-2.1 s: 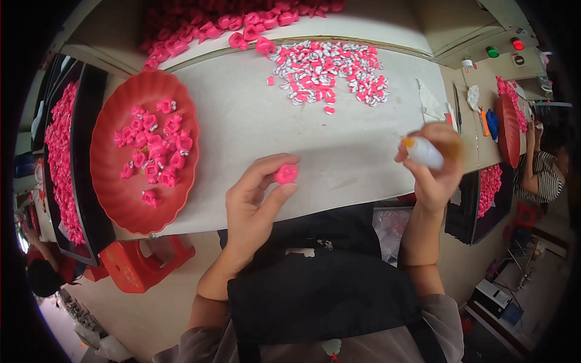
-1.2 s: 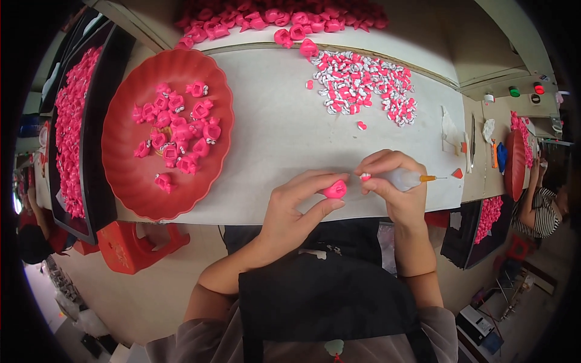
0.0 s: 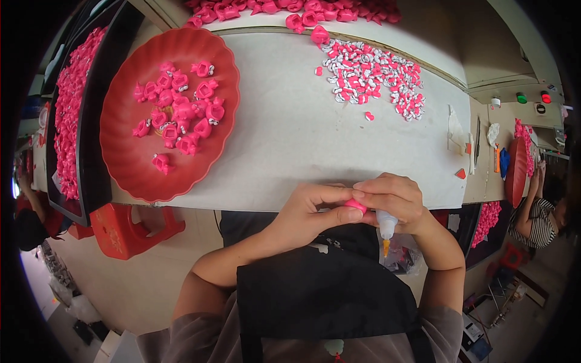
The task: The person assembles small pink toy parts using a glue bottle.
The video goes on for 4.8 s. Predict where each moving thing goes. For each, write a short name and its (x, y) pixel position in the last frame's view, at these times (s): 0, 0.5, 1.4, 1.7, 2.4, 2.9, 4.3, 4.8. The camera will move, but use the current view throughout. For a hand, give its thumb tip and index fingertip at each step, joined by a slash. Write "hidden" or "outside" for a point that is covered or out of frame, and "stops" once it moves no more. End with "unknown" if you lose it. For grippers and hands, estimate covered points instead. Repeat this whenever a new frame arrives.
translucent glue bottle with orange nozzle: (387, 222) (385, 218) (384, 207) (381, 207) (379, 206) (394, 210) (417, 197) (406, 240)
pink toy body: (355, 207) (356, 203) (355, 196) (352, 196) (353, 192) (243, 149) (178, 162) (178, 162)
pink toy body: hidden hidden hidden hidden hidden hidden (334, 162) (333, 183)
small pink and white toy eye piece: hidden hidden hidden hidden (360, 193) (250, 151) (184, 169) (184, 169)
left hand: (359, 212)/(369, 207) (356, 205)/(365, 201) (351, 199)/(365, 197) (348, 199)/(363, 195) (354, 202)/(362, 181) (267, 163)/(261, 137) (337, 169)/(344, 144) (339, 197)/(345, 169)
right hand: (356, 217)/(355, 196) (356, 213)/(353, 191) (357, 210)/(351, 188) (354, 209)/(347, 186) (352, 191)/(362, 173) (363, 197)/(380, 177) (402, 205)/(415, 177) (365, 252)/(413, 234)

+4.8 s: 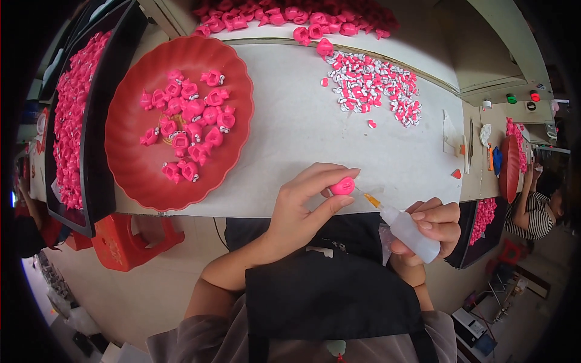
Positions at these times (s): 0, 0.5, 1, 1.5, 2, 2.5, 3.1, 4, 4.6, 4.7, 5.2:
translucent glue bottle with orange nozzle: (413, 235) (403, 236) (405, 237) (428, 228) (404, 230) (431, 147) (387, 109) (389, 211) (392, 218) (391, 218) (390, 213)
pink toy body: (342, 187) (344, 187) (348, 191) (340, 183) (334, 180) (328, 177) (337, 176) (354, 192) (361, 207) stops
right hand: (376, 249)/(419, 229) (373, 250)/(409, 229) (373, 252)/(411, 230) (397, 244)/(434, 220) (373, 246)/(408, 222) (414, 153)/(431, 135) (380, 108)/(383, 99) (360, 202)/(363, 186) (360, 218)/(365, 199) stops

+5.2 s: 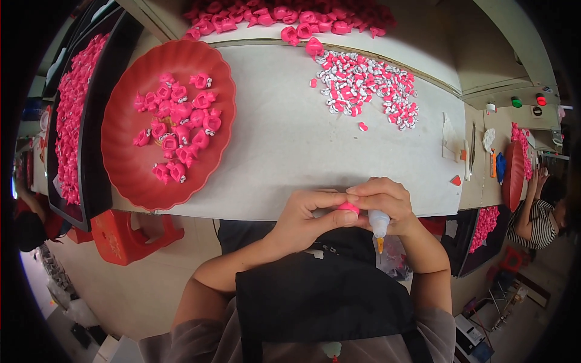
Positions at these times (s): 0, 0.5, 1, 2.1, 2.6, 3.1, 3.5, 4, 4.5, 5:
translucent glue bottle with orange nozzle: (379, 221) (377, 219) (372, 218) (376, 212) (367, 215) (405, 190) (410, 200) (411, 190) (420, 237) (399, 246)
pink toy body: (349, 209) (347, 205) (343, 205) (348, 203) (337, 201) (263, 186) (205, 174) (148, 162) stops
pink toy body: hidden hidden hidden hidden hidden hidden hidden (335, 165) (334, 192) (340, 197)
left hand: (353, 217)/(359, 204) (349, 213)/(357, 205) (347, 213)/(355, 204) (351, 212)/(355, 200) (342, 212)/(350, 204) (190, 152)/(173, 114) (382, 30)/(374, 13) (329, 160)/(338, 143) (335, 207)/(341, 183) (339, 211)/(347, 189)
right hand: (346, 222)/(350, 202) (343, 219)/(347, 200) (341, 217)/(345, 199) (342, 213)/(346, 193) (334, 214)/(338, 195) (374, 189)/(398, 150) (387, 191)/(415, 170) (404, 198)/(411, 179) (401, 256)/(432, 226) (366, 266)/(411, 242)

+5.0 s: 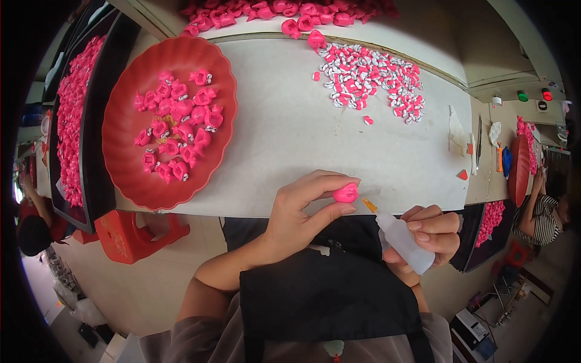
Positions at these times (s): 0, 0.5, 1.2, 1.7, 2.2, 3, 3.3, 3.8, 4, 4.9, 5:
translucent glue bottle with orange nozzle: (406, 243) (401, 249) (404, 243) (426, 143) (377, 97) (383, 183) (385, 192) (384, 218) (385, 220) (384, 211) (384, 211)
pink toy body: (346, 193) (345, 194) (347, 193) (316, 178) (322, 181) (334, 187) (337, 190) (347, 200) (351, 203) (352, 196) (352, 196)
left hand: (344, 208)/(352, 184) (347, 204)/(353, 183) (349, 206)/(355, 183) (319, 192)/(323, 168) (323, 195)/(329, 171) (340, 197)/(341, 175) (342, 200)/(344, 180) (349, 206)/(358, 194) (353, 208)/(362, 198) (358, 201)/(363, 195) (358, 201)/(363, 195)
right hand: (372, 264)/(418, 239) (368, 262)/(411, 246) (369, 261)/(411, 240) (409, 140)/(419, 129) (370, 99)/(376, 89) (346, 190)/(348, 179) (347, 195)/(348, 183) (349, 210)/(352, 189) stops

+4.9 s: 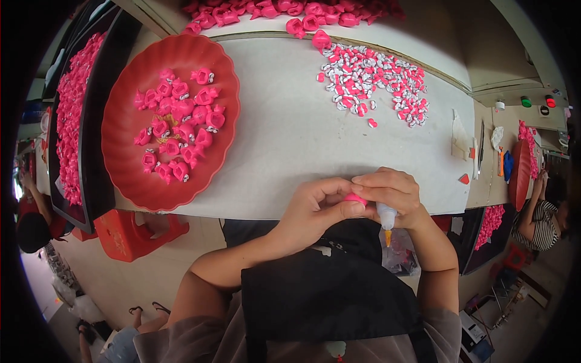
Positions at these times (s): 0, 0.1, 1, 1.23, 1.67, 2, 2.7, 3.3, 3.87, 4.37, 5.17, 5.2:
translucent glue bottle with orange nozzle: (387, 215) (386, 215) (385, 215) (385, 215) (384, 216) (381, 213) (402, 214) (418, 199) (423, 184) (445, 227) (405, 247) (405, 247)
pink toy body: (355, 200) (355, 200) (355, 198) (354, 200) (354, 200) (352, 199) (226, 162) hidden hidden hidden hidden hidden
pink toy body: hidden hidden hidden hidden hidden hidden hidden hidden (371, 157) (351, 193) stops
left hand: (361, 205)/(366, 199) (361, 205)/(366, 199) (360, 204)/(364, 200) (360, 205)/(364, 201) (360, 206)/(364, 200) (355, 205)/(360, 200) (239, 177)/(227, 145) (399, 15)/outside (369, 145)/(376, 135) (356, 207)/(360, 183) stops
right hand: (356, 213)/(354, 189) (356, 213)/(354, 189) (353, 213)/(354, 190) (353, 214)/(354, 191) (352, 213)/(354, 191) (351, 212)/(351, 190) (370, 210)/(392, 179) (395, 189)/(415, 175) (411, 190)/(422, 171) (431, 244)/(449, 213) (372, 254)/(412, 242) (371, 255)/(412, 242)

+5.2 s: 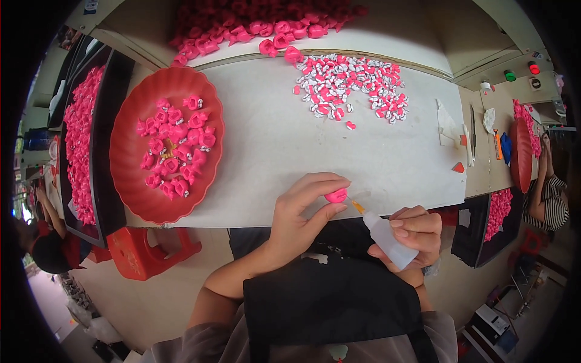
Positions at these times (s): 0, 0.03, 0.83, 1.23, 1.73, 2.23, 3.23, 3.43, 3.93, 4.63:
translucent glue bottle with orange nozzle: (392, 240) (392, 241) (396, 239) (394, 239) (395, 234) (397, 138) (389, 192) (380, 203) (378, 217) (370, 221)
pink toy body: (337, 195) (337, 195) (341, 196) (340, 198) (340, 198) (302, 179) (328, 191) (331, 194) (338, 203) (336, 206)
small pink and white toy eye piece: hidden hidden hidden hidden hidden hidden (352, 186) (343, 192) (344, 197) hidden
left hand: (343, 207)/(345, 184) (343, 206)/(345, 185) (346, 210)/(351, 188) (346, 209)/(350, 187) (345, 210)/(348, 189) (308, 191)/(307, 171) (335, 204)/(332, 182) (337, 206)/(337, 186) (341, 211)/(346, 198) (341, 211)/(347, 202)
right hand: (361, 251)/(397, 234) (360, 251)/(397, 234) (365, 253)/(401, 231) (364, 253)/(399, 231) (365, 251)/(401, 227) (381, 141)/(387, 128) (351, 189)/(355, 178) (345, 197)/(347, 186) (344, 210)/(343, 189) (340, 215)/(336, 195)

